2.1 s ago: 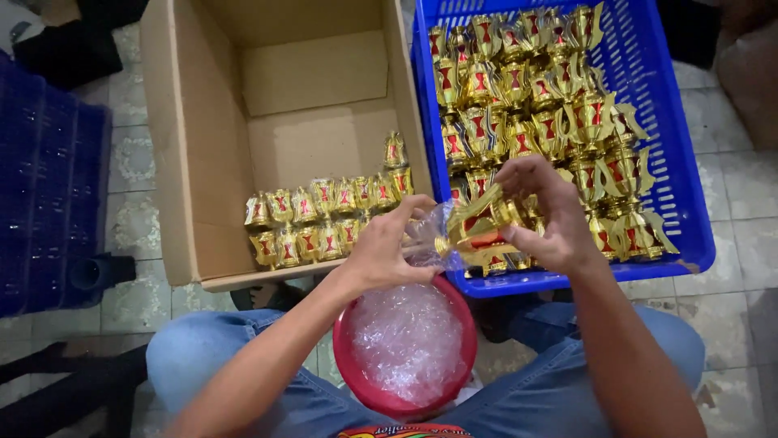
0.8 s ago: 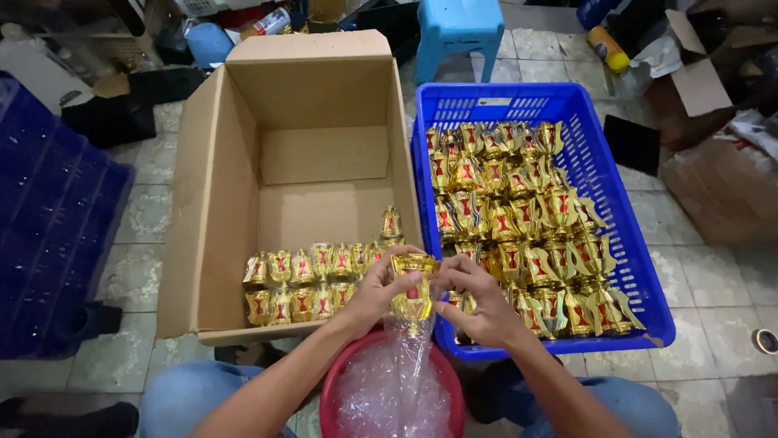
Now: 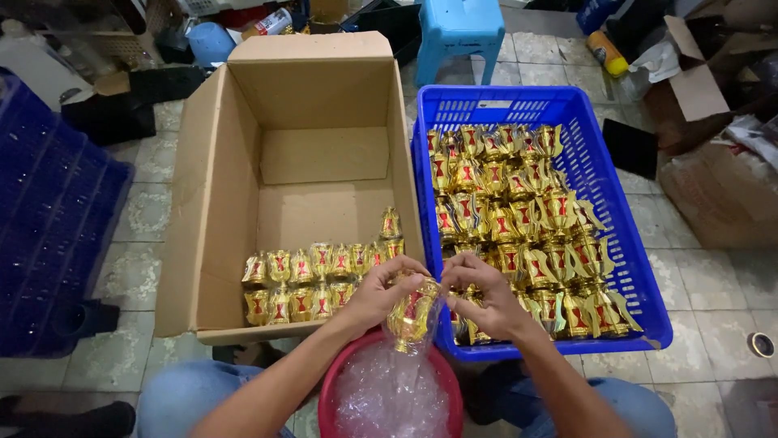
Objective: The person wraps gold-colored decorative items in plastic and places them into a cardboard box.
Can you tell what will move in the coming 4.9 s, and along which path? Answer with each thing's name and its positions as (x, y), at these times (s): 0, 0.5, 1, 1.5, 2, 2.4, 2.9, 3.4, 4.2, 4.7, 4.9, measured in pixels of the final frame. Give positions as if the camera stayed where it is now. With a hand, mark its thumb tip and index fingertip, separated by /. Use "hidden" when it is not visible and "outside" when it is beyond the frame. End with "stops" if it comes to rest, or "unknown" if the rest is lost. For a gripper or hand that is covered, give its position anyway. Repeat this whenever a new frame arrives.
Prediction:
gold trophy ornament with red emblem: (415, 309) (421, 307) (424, 299) (442, 284) (438, 285) (435, 277) (413, 298) (392, 307) (375, 313) (382, 328) (384, 329)
clear plastic bag: (411, 328) (419, 318) (418, 312) (426, 310) (424, 308) (431, 278) (429, 289) (413, 291) (405, 296) (410, 311) (408, 315)
left hand: (422, 280)/(426, 275) (430, 301)/(430, 272) (431, 282)/(432, 271) (446, 273)/(444, 272) (447, 274)/(447, 271) (432, 315)/(423, 231) (424, 321)/(420, 279) (412, 294)/(417, 283) (404, 298)/(413, 285) (404, 304)/(413, 308) (403, 313)/(413, 310)
right hand: (443, 298)/(441, 295) (450, 280)/(448, 281) (444, 289)/(438, 268) (423, 297)/(434, 260) (432, 296)/(438, 281) (439, 280)/(446, 280) (464, 280)/(465, 263) (464, 293)/(476, 295) (460, 309)/(460, 278) (465, 282)/(489, 312) (457, 306)/(469, 303)

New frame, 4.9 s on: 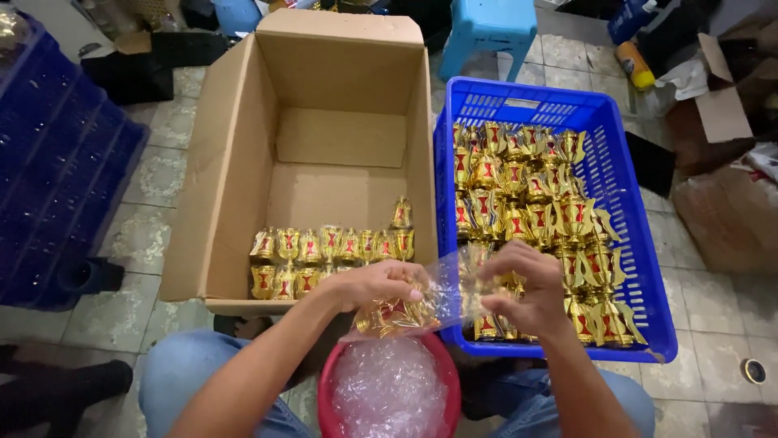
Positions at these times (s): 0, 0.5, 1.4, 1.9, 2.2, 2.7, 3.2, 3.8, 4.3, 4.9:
gold trophy ornament with red emblem: (395, 311) (396, 312) (400, 305) (432, 257) (434, 249) (450, 268) (451, 261) (465, 257) (467, 269) (434, 285)
clear plastic bag: (423, 299) (427, 297) (432, 292) (444, 233) (440, 226) (465, 237) (453, 232) (475, 233) (475, 242) (431, 268)
left hand: (418, 297)/(425, 295) (425, 301)/(431, 287) (426, 292)/(425, 280) (442, 241)/(442, 224) (443, 233)/(444, 218) (469, 267)/(457, 251) (451, 243)/(420, 252) (474, 295)/(454, 223) (459, 284)/(460, 240) (424, 248)/(416, 254)
right hand: (479, 295)/(488, 293) (470, 305)/(460, 270) (484, 283)/(483, 244) (454, 283)/(463, 240) (445, 292)/(461, 237) (434, 292)/(446, 244) (448, 266)/(445, 246) (455, 266)/(469, 233) (456, 279)/(464, 245) (425, 302)/(423, 275)

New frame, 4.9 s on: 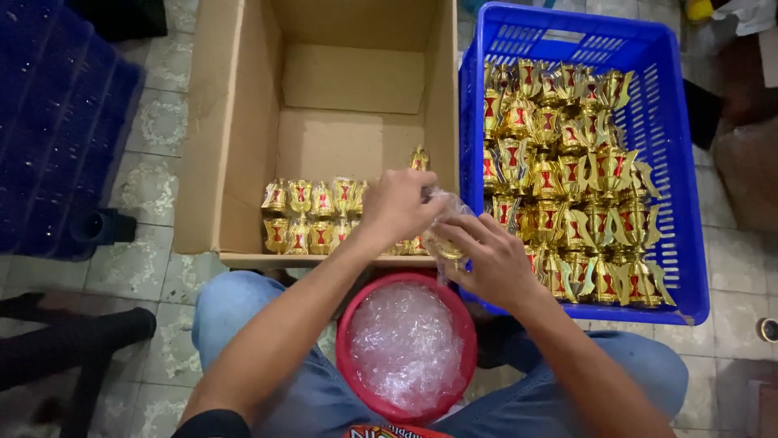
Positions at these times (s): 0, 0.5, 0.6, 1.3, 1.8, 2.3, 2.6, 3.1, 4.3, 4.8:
gold trophy ornament with red emblem: (447, 240) (438, 246) (439, 246) (444, 227) (448, 211) (472, 233) (476, 236) (483, 229) (503, 213) (483, 220)
clear plastic bag: (446, 221) (449, 217) (450, 213) (458, 214) (466, 201) (488, 218) (492, 222) (505, 216) (521, 198) (500, 211)
left hand: (439, 200)/(429, 206) (449, 212)/(439, 195) (446, 209)/(437, 192) (442, 199)/(441, 199) (453, 239)/(454, 175) (454, 249)/(476, 192) (461, 250)/(480, 194) (472, 230)/(485, 186) (493, 248)/(493, 181) (500, 236)/(476, 170)
right hand: (437, 258)/(437, 230) (445, 259)/(445, 231) (447, 251)/(444, 227) (437, 237)/(447, 239) (449, 230)/(466, 220) (471, 267)/(465, 232) (470, 271)/(475, 236) (485, 275)/(497, 223) (469, 240)/(543, 164) (508, 225)/(541, 189)

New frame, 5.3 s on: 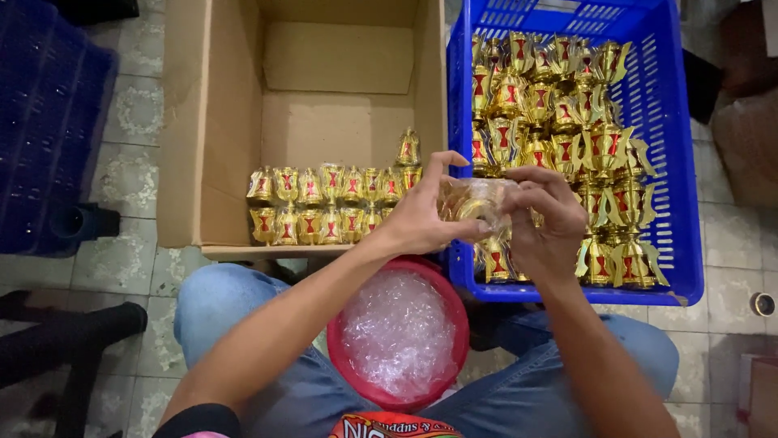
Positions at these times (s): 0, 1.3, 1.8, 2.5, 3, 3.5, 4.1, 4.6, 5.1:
gold trophy ornament with red emblem: (472, 208) (456, 200) (459, 196) (461, 200) (469, 192) (461, 185) (453, 198) (495, 182) (481, 180)
clear plastic bag: (477, 204) (465, 197) (470, 195) (466, 200) (473, 192) (466, 184) (457, 197) (501, 182) (487, 179)
left hand: (488, 231)/(466, 164) (477, 217)/(467, 159) (473, 225)/(452, 151) (466, 232)/(457, 166) (468, 224)/(461, 154) (478, 218)/(439, 142) (467, 230)/(432, 143) (507, 219)/(481, 126) (494, 216)/(451, 132)
right hand: (509, 192)/(498, 212) (487, 199)/(476, 183) (491, 196)/(486, 192) (473, 184)/(493, 191) (477, 181)/(492, 184) (468, 188)/(473, 182) (473, 193)/(465, 175) (514, 177)/(521, 156) (509, 175)/(516, 163)

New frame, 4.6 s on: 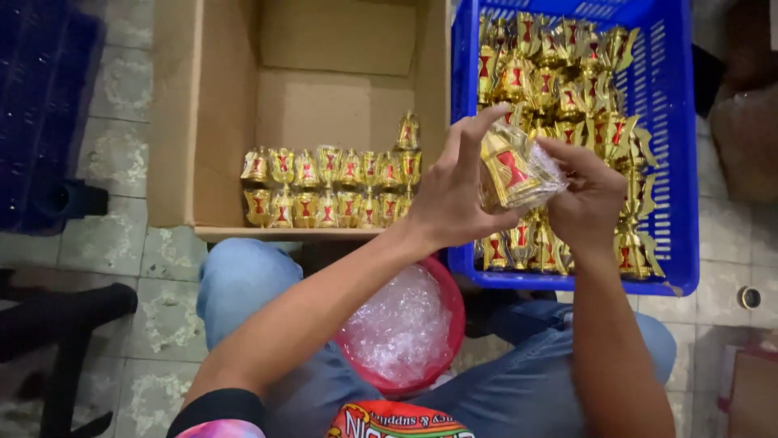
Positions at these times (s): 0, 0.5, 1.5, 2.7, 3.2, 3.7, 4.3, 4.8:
gold trophy ornament with red emblem: (514, 167) (501, 165) (423, 145) (362, 139) (388, 108) (392, 111) (390, 114) (399, 124)
clear plastic bag: (520, 167) (507, 163) (427, 143) (363, 139) (389, 108) (392, 111) (390, 114) (399, 124)
left hand: (525, 205)/(507, 107) (514, 201)/(477, 111) (454, 180)/(405, 91) (369, 135)/(347, 128) (391, 108)/(389, 91) (395, 111)/(391, 93) (396, 116)/(371, 92) (397, 122)/(383, 94)
right hand: (532, 163)/(541, 141) (526, 161)/(535, 148) (410, 213)/(444, 156) (439, 174)/(443, 163) (443, 168)/(440, 161) (437, 165)/(435, 161) (437, 169)/(436, 161) (435, 157)/(435, 153)

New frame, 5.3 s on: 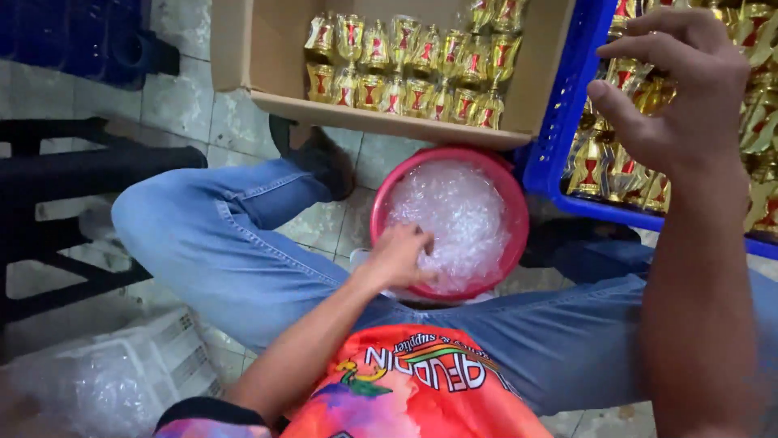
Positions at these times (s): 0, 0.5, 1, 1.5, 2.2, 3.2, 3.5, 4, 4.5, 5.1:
clear plastic bag: hidden (456, 253) (465, 210) (494, 56) (536, 65) (547, 45) (557, 53) (554, 49) (543, 48) (520, 85)
left hand: (434, 277)/(427, 251) (442, 260)/(441, 253) (454, 175)/(452, 169) (448, 4)/(440, 11) outside/(475, 10) (570, 70)/(525, 99) (509, 95)/(485, 92) (499, 70)/(496, 43) (502, 65)/(508, 45) (522, 84)/(505, 92)
right hand: (599, 85)/(608, 54) (601, 110)/(611, 79) (501, 195)/(500, 184) (528, 147)/(539, 77) (658, 51)/(653, 82) (518, 114)/(546, 119) (616, 79)/(630, 93) (607, 82)/(603, 78) (582, 78)/(578, 76) (553, 74)/(568, 42)

